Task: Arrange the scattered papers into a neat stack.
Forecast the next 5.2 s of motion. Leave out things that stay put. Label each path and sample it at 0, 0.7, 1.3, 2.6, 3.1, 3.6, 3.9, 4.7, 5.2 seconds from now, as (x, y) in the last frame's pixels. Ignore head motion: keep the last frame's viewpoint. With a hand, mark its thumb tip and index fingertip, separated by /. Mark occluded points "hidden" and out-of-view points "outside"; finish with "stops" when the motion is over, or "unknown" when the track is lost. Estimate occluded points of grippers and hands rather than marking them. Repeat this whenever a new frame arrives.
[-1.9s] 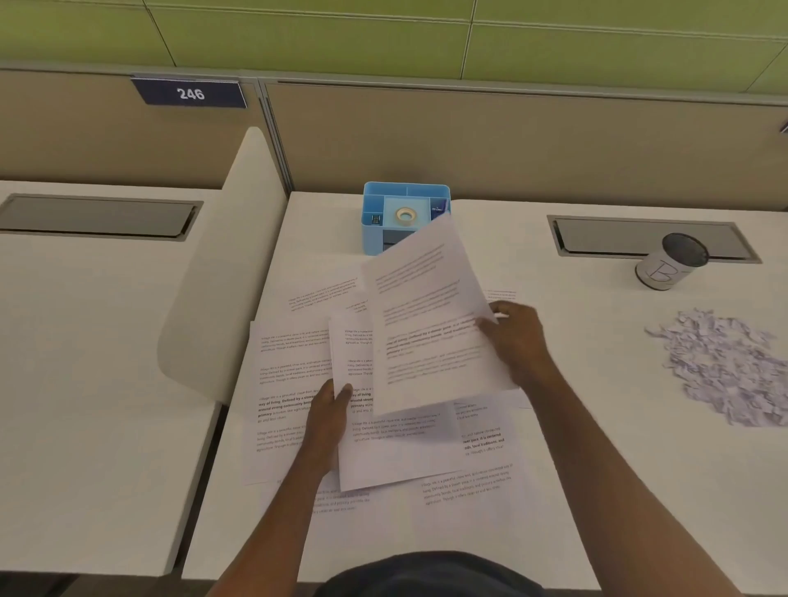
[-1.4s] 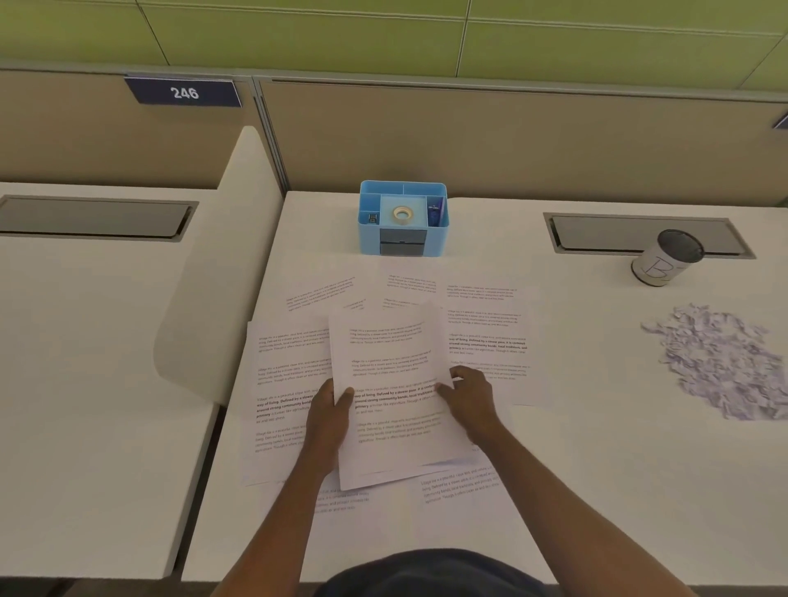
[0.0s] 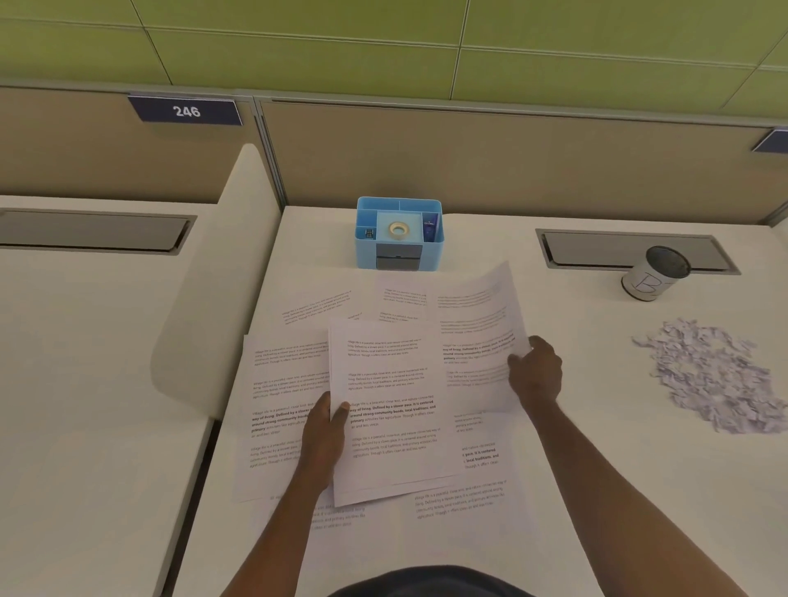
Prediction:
stack of printed papers: (393, 410) (388, 435) (391, 413) (390, 410) (383, 416) (396, 411) (394, 403) (553, 376) (575, 389)
printed paper sheet: (478, 343) (415, 383) (389, 408) (392, 408) (378, 411) hidden hidden hidden hidden
printed paper sheet: (472, 474) (472, 474) (472, 474) (497, 453) (473, 368) (404, 414) (403, 407) hidden hidden
left hand: (345, 405)/(342, 392) (335, 398)/(341, 391) (346, 408)/(348, 394) (347, 407)/(350, 392) (351, 408)/(350, 394) (349, 405)/(349, 393) (349, 404)/(347, 385) (507, 373)/(507, 355) (547, 383)/(542, 361)
right hand: (517, 358)/(524, 350) (459, 395)/(461, 386) (440, 422)/(455, 407) (524, 425)/(526, 417) (525, 353)/(520, 346) (448, 402)/(449, 400) (451, 395)/(468, 383) (602, 393)/(595, 378) (605, 399)/(602, 378)

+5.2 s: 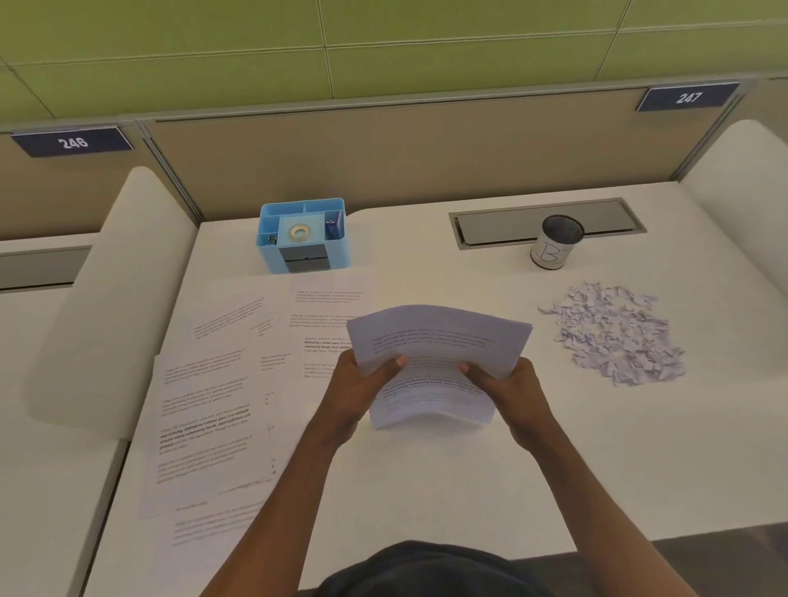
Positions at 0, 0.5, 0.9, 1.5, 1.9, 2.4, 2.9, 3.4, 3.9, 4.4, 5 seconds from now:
stack of printed papers: (436, 364) (441, 366) (437, 368) (373, 379) (253, 426) (203, 475) (210, 473) (223, 484) (221, 490) (221, 495) (211, 452)
bunch of overlapping printed sheets: (209, 427) (209, 427) (209, 427) (209, 427) (209, 427) (209, 427) (209, 427) (261, 376) (265, 375) (264, 373) (313, 412)
left hand: (405, 362)/(404, 341) (414, 375)/(411, 347) (409, 390)/(407, 366) (327, 403)/(332, 390) (206, 463)/(212, 446) (154, 512)/(161, 498) (160, 508)/(167, 496) (168, 512)/(179, 501) (166, 518)/(178, 503) (165, 520)/(178, 505) (162, 485)/(172, 471)
right hand: (464, 370)/(465, 350) (459, 376)/(464, 354) (457, 389)/(459, 369) (398, 403)/(401, 394) (331, 407)/(328, 404) (275, 378)/(298, 327) (271, 386)/(288, 330) (258, 379)/(279, 364) (268, 372)/(277, 369) (256, 376)/(273, 369) (306, 377)/(318, 363)

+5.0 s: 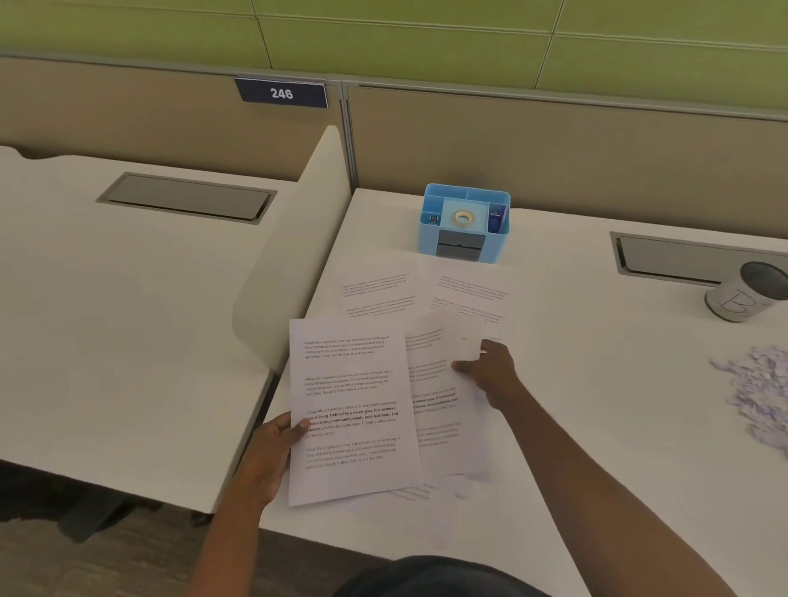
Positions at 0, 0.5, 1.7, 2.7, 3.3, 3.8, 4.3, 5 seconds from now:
stack of printed papers: (352, 407) (368, 396) (396, 417) (460, 316) (455, 351) (455, 358) (450, 373) (450, 386)
bunch of overlapping printed sheets: (431, 396) (448, 383) (404, 394) hidden hidden hidden hidden hidden
left hand: (310, 423)/(317, 414) (325, 412)/(330, 401) (334, 388)/(356, 408) (399, 336)/(404, 314) (422, 353)/(417, 330) (423, 353)/(423, 329) (425, 372)/(422, 340) (427, 392)/(413, 350)
right hand: (453, 364)/(463, 353) (470, 387)/(476, 367) (450, 392)/(454, 389) (501, 335)/(494, 329) (482, 376)/(486, 357) (481, 373)/(490, 345) (475, 383)/(483, 361) (472, 391)/(484, 365)

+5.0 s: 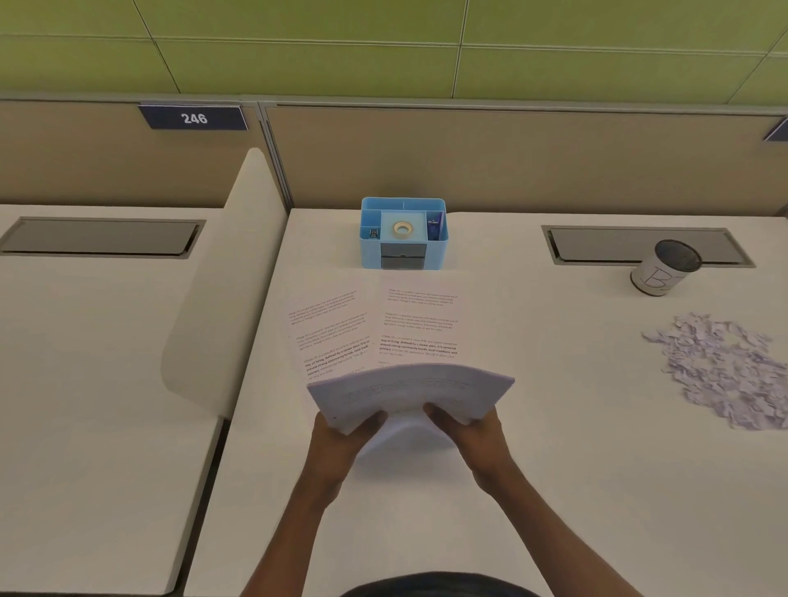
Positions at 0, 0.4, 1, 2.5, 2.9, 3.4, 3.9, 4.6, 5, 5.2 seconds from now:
stack of printed papers: (408, 406) (397, 391) (333, 400) (357, 411) (343, 407) (310, 411) (321, 407) (337, 404) (348, 409) (361, 408)
printed paper sheet: (419, 335) (419, 335) (420, 337) (357, 402) (337, 401) (303, 403) (316, 399) (331, 402) (337, 405) hidden
printed paper sheet: (335, 343) (335, 343) (335, 343) (335, 343) (335, 343) (335, 325) (366, 335) (391, 315) (314, 320) (312, 375)
left hand: (385, 416)/(365, 375) (370, 414)/(366, 393) (295, 418)/(300, 409) (292, 411)/(306, 415) (303, 418)/(305, 411) (272, 430)/(272, 417) (283, 423)/(285, 411) (302, 415)/(302, 404) (314, 408)/(317, 409) (303, 405)/(318, 416)
right hand: (430, 407)/(439, 378) (421, 410)/(424, 394) (430, 351)/(472, 346) (385, 406)/(397, 385) (368, 389)/(387, 371) (397, 364)/(408, 340) (404, 379)/(437, 352) (444, 328)/(461, 310) (403, 351)/(421, 336) (399, 393)/(420, 383)

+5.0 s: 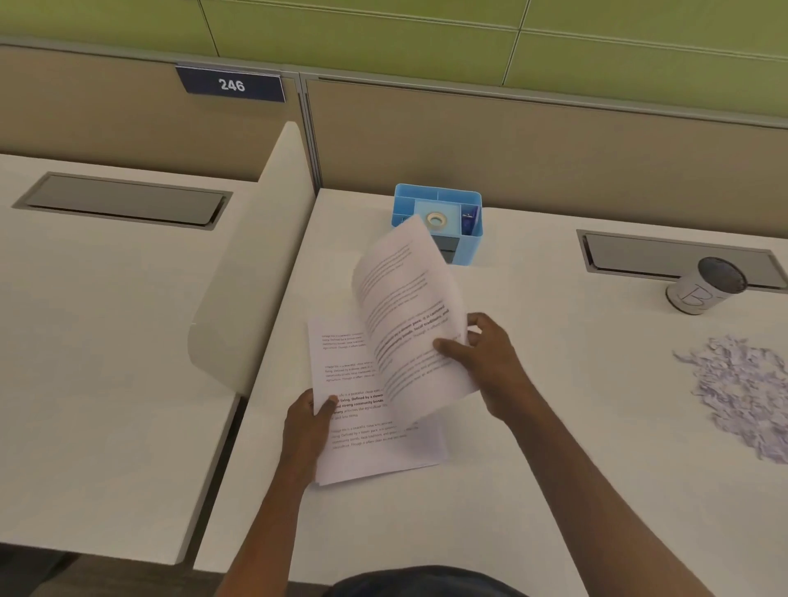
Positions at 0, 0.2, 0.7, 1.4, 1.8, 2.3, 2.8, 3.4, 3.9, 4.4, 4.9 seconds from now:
stack of printed papers: (367, 400) (381, 400) (380, 391) (481, 335) (489, 359) (492, 354) (489, 362) (448, 354) (400, 366) (360, 341) (346, 332)
printed paper sheet: (410, 322) (384, 378) (381, 389) hidden hidden hidden hidden hidden hidden hidden hidden
left hand: (333, 396)/(336, 396) (323, 391)/(336, 404) (336, 399)/(342, 394) (433, 340)/(439, 321) (469, 337)/(469, 314) (477, 338)/(479, 317) (467, 355)/(470, 331) (425, 354)/(417, 343) (363, 362)/(350, 346) (319, 333)/(309, 328) (306, 327)/(284, 311)
right hand: (435, 349)/(453, 334) (424, 390)/(444, 381) (419, 417)/(443, 401) (530, 351)/(522, 339) (525, 365)/(530, 339) (526, 359)/(530, 333) (515, 367)/(523, 344) (474, 364)/(487, 354) (440, 369)/(452, 354) (397, 346)/(415, 331) (388, 344)/(404, 324)

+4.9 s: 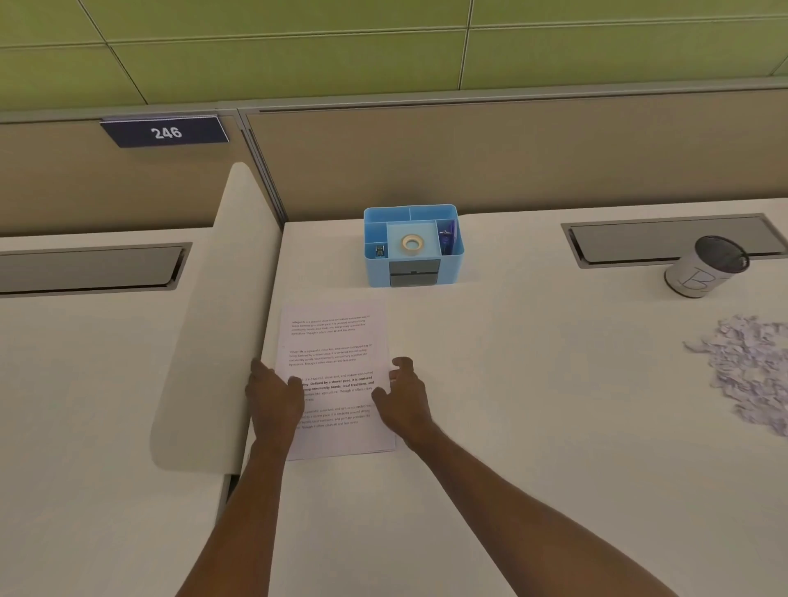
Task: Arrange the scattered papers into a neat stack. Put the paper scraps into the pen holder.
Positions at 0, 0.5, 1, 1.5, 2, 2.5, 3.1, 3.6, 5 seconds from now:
handful of paper scraps: (754, 337) (754, 337) (754, 337) (754, 337) (754, 337) (754, 337) (756, 340) (756, 345) (704, 252)
left hand: (290, 384)/(264, 371) (294, 389)/(259, 371) (314, 414)/(287, 389) (452, 419)/(437, 392) (622, 414)/(607, 387) (683, 394)/(659, 369) stops
right hand: (381, 391)/(396, 364) (375, 403)/(391, 370) (413, 419)/(416, 378) (567, 431)/(564, 404) (718, 414)/(710, 395) (751, 366)/(743, 352) (755, 337)/(736, 321) (748, 357)/(731, 331) (726, 258)/(713, 250)

